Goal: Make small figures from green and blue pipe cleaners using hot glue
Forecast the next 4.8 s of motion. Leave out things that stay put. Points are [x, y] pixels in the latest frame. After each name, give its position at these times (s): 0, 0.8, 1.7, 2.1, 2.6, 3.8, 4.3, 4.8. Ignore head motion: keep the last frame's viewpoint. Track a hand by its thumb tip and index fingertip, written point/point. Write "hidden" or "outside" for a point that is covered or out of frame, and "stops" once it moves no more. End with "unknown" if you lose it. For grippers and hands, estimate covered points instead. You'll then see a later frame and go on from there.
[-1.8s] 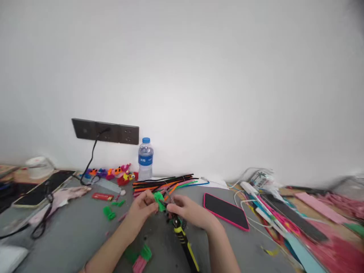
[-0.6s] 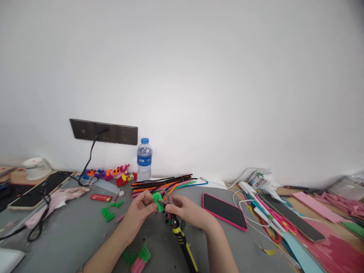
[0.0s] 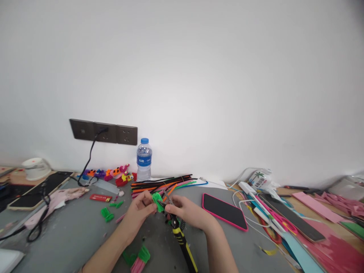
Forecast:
right hand: [163, 206]/[165, 209] [164, 206]/[166, 210] [164, 206]/[165, 210] [164, 206]/[166, 210] [164, 206]/[165, 209] [163, 207]/[166, 209] [164, 207]/[166, 206] [161, 216]/[162, 208]

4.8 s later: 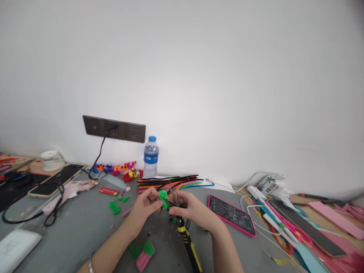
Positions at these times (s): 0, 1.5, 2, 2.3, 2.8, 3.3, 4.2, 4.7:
folded green pipe cleaner figure: [164, 199] [163, 197] [164, 196] [165, 198] [165, 194] [164, 194] [140, 175] [146, 181]
yellow and black pliers: [182, 227] [190, 216] [194, 216] [190, 226] stops
left hand: [165, 200]/[156, 202] [163, 193]/[162, 194] [163, 194]/[162, 194] [164, 194]/[164, 196] [165, 198]/[162, 191] [163, 195]/[161, 193] [139, 177]/[136, 174] [145, 180]/[143, 175]
right hand: [167, 213]/[168, 206] [182, 196]/[189, 193] [188, 189]/[193, 185] [168, 201]/[165, 191] [167, 196]/[166, 193] [166, 194]/[166, 192] [178, 215]/[177, 215] [180, 223]/[176, 221]

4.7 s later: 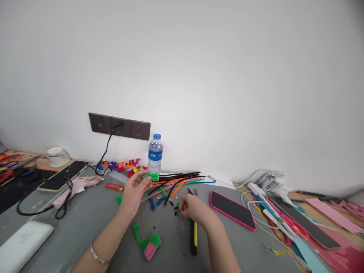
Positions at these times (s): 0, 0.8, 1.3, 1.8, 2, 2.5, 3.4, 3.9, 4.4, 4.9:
folded green pipe cleaner figure: [152, 177] [160, 185] [165, 193] [166, 196] [166, 195] [165, 193] [165, 192] [162, 188] stops
short green pipe cleaner piece: [180, 213] [174, 186] [171, 188] [166, 189] [164, 188] [165, 186] [163, 185] [160, 182] stops
left hand: [152, 176]/[149, 171] [161, 184]/[160, 180] [166, 189]/[167, 185] [166, 190]/[168, 187] [166, 189]/[167, 187] [166, 188]/[165, 182] [164, 186]/[162, 184] [161, 184]/[160, 183] stops
right hand: [184, 217]/[180, 215] [174, 186]/[178, 187] [171, 188]/[170, 186] [166, 190]/[170, 190] [168, 190]/[168, 189] [166, 188]/[169, 188] [167, 188]/[168, 188] [165, 187]/[164, 189] [165, 185]/[165, 187] [165, 186]/[170, 189]

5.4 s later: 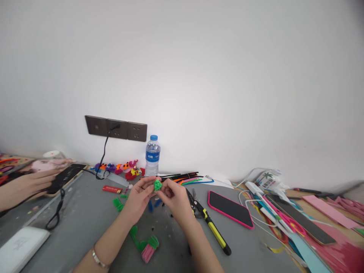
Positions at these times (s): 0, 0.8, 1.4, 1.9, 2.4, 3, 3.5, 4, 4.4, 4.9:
folded green pipe cleaner figure: [158, 185] [158, 186] [158, 185] [160, 189] [163, 191] [162, 194] [161, 197] [161, 193] [161, 189] [168, 200]
pink hot glue gun: [43, 166] [43, 166] [43, 166] [43, 166] [43, 166] [43, 166] [53, 185] [53, 189] [58, 189] [21, 185]
short green pipe cleaner piece: [159, 185] [159, 183] [160, 186] [174, 197] [175, 216] stops
left hand: [154, 185]/[154, 177] [157, 186]/[156, 175] [159, 188]/[158, 180] [162, 191]/[161, 182] [165, 194]/[161, 189] unknown
right hand: [158, 191]/[164, 195] [162, 190]/[160, 181] [163, 191]/[161, 189] [177, 197]/[171, 194] [180, 206]/[176, 206] [127, 194]/[112, 189] [33, 204]/[37, 200] [46, 215]/[49, 206] [42, 215]/[50, 214] [62, 204]/[72, 198]

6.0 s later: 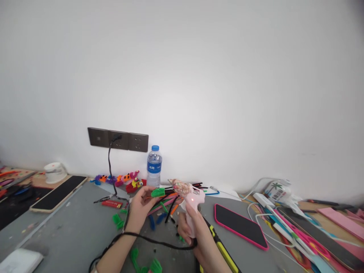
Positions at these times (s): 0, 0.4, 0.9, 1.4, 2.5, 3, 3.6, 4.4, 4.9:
pink hot glue gun: [191, 196] [182, 197] [178, 200] [177, 200] [178, 199] [179, 199] [180, 198] [187, 196] [192, 198]
right hand: [187, 203]/[179, 210] [177, 204]/[171, 210] [174, 208]/[168, 214] [173, 208]/[168, 214] [174, 206]/[171, 216] [175, 206]/[171, 215] [176, 205]/[175, 216] [181, 201]/[176, 210] [197, 203]/[183, 213]

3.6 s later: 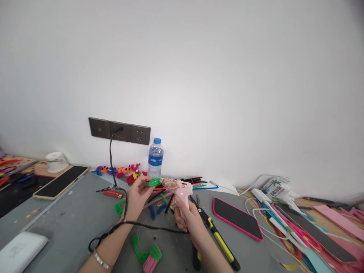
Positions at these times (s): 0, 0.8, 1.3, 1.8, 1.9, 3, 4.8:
folded green pipe cleaner figure: [155, 182] [155, 183] [157, 185] [162, 194] [163, 195] [156, 187] [172, 183]
pink hot glue gun: [181, 190] [188, 188] [194, 190] [48, 219] [12, 232] [33, 210] [33, 210]
right hand: [177, 197]/[175, 206] [182, 193]/[177, 201] [199, 195]/[184, 204] [67, 245]/[91, 196] [39, 256]/[71, 198] [152, 192]/[153, 195] [173, 185]/[173, 183]

